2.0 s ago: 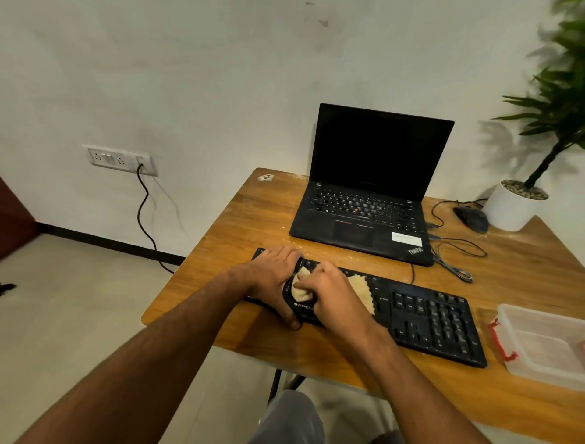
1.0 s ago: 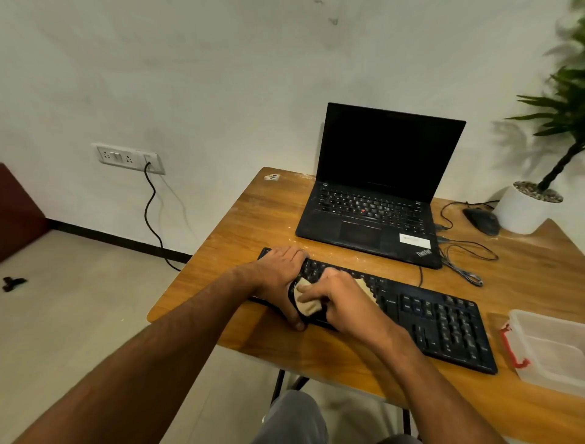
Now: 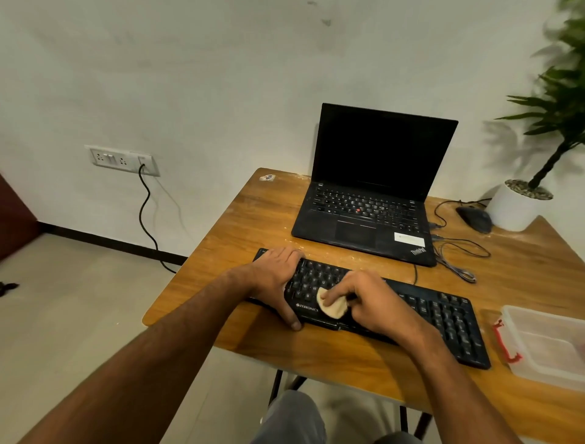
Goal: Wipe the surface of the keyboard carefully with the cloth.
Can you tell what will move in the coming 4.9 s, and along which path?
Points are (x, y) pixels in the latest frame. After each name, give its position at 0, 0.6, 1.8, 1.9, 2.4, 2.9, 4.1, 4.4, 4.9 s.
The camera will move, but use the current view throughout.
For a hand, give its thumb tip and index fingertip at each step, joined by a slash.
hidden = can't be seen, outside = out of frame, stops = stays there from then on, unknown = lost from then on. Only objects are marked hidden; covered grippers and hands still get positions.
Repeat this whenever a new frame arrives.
beige cleaning cloth: (342, 302) (350, 297) (343, 280) (343, 286) (345, 298) (349, 276) (339, 282) (377, 292) (375, 300)
left hand: (298, 325)/(307, 257) (310, 329)/(318, 260) (310, 329)/(319, 264) (309, 329)/(318, 266) (309, 328)/(316, 264) (310, 329)/(318, 262) (310, 328)/(316, 267) (308, 329)/(318, 262) (308, 329)/(319, 261)
right hand: (346, 302)/(322, 299) (340, 300)/(325, 284) (340, 277)/(319, 266) (330, 289)/(310, 276) (337, 296)/(317, 287) (341, 275)/(326, 269) (328, 278)/(314, 271) (373, 290)/(359, 294) (365, 299)/(351, 291)

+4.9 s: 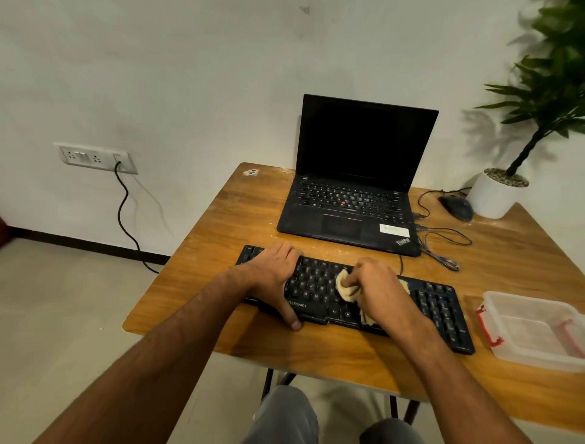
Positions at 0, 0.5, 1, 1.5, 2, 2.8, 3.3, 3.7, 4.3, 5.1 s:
beige cleaning cloth: (362, 292) (354, 301) (349, 310) (360, 277) (358, 301) (382, 302) (368, 305) (358, 311) (372, 291) (379, 320)
left hand: (296, 325)/(305, 255) (297, 324)/(305, 256) (296, 324)/(305, 256) (325, 331)/(326, 255) (324, 331)/(326, 257) (324, 330)/(325, 259) (324, 331)/(325, 258) (324, 331)/(325, 258) (324, 332)/(325, 260) (329, 331)/(327, 254)
right hand: (352, 292)/(338, 284) (344, 300)/(329, 289) (336, 307)/(323, 301) (362, 276)/(344, 259) (354, 296)/(336, 282) (367, 296)/(360, 285) (355, 295)/(342, 278) (346, 302)/(329, 290) (362, 285)/(349, 272) (381, 309)/(369, 294)

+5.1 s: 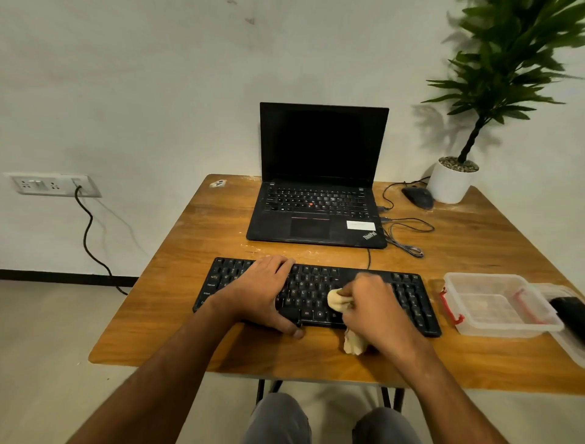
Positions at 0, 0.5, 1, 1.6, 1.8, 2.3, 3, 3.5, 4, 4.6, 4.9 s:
beige cleaning cloth: (350, 315) (349, 320) (349, 325) (341, 312) (334, 303) (330, 310) (328, 305) (333, 315) (349, 321) stops
right hand: (350, 304)/(339, 291) (344, 303)/(340, 298) (346, 307)/(334, 295) (335, 294)/(322, 280) (319, 302)/(307, 288) (318, 303)/(304, 294) (319, 297)/(300, 284) (324, 310)/(303, 299) (343, 329)/(322, 318) (349, 322)/(327, 309) (343, 329)/(325, 316)

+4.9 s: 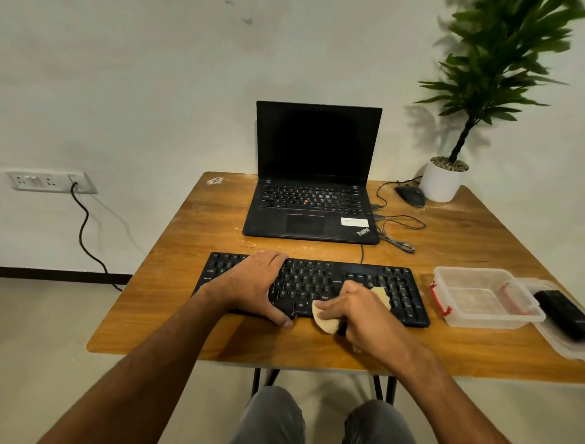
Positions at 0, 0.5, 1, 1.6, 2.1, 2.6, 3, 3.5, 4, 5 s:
beige cleaning cloth: (343, 312) (359, 322) (352, 321) (354, 293) (359, 298) (351, 290) (350, 302) (365, 343) (359, 342) (349, 319)
left hand: (293, 323)/(291, 253) (322, 327)/(318, 259) stops
right hand: (336, 320)/(318, 307) (351, 317)/(330, 299) (347, 306)/(326, 295) (345, 283)/(327, 269) (348, 291)/(330, 279) (345, 260)/(341, 250) (341, 270)/(345, 275) (345, 311)/(348, 308) (347, 305)/(348, 302) (345, 308)/(326, 288)

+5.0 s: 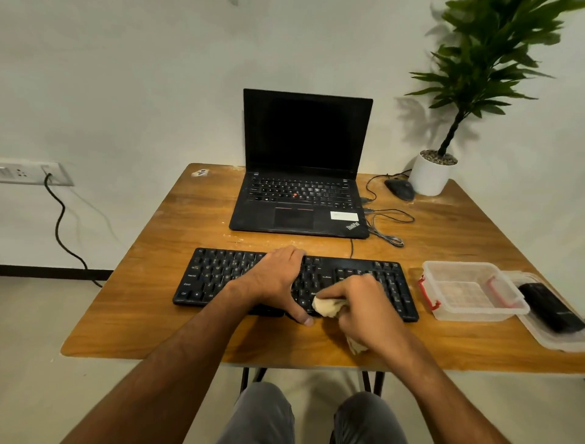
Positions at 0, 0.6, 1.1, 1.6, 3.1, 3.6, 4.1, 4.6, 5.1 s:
beige cleaning cloth: (339, 315) (363, 269) (371, 269) (365, 272) (368, 284) (364, 302) (379, 275) (390, 272) (371, 295)
left hand: (312, 322)/(307, 255) (324, 321)/(318, 252) (322, 323)/(316, 253) (322, 322)/(317, 254) (343, 322)/(336, 263) (343, 323)/(336, 259) stops
right hand: (335, 304)/(316, 284) (353, 271)/(333, 260) (356, 268)/(343, 265) (354, 264)/(339, 260) (351, 281)/(333, 265) (362, 294)/(341, 281) (376, 274)/(362, 259) (384, 248)/(381, 235) (362, 268)/(363, 265)

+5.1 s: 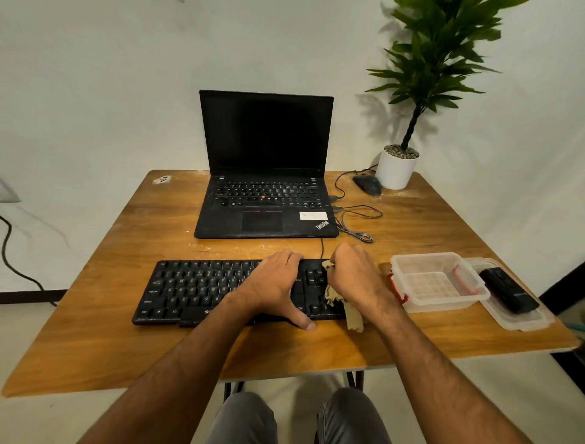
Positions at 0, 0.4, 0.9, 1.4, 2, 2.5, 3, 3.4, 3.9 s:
beige cleaning cloth: (341, 294) (363, 319) (334, 287) (341, 303) (332, 294) (336, 304) (343, 311) (347, 307) (344, 314)
right hand: (330, 267)/(331, 264) (339, 290)/(335, 280) (324, 286)/(304, 275) (341, 304)/(319, 292) (322, 294)/(301, 280) (324, 316)/(304, 302) (332, 318)/(314, 303) (337, 313)/(317, 292) (345, 320)/(326, 294)

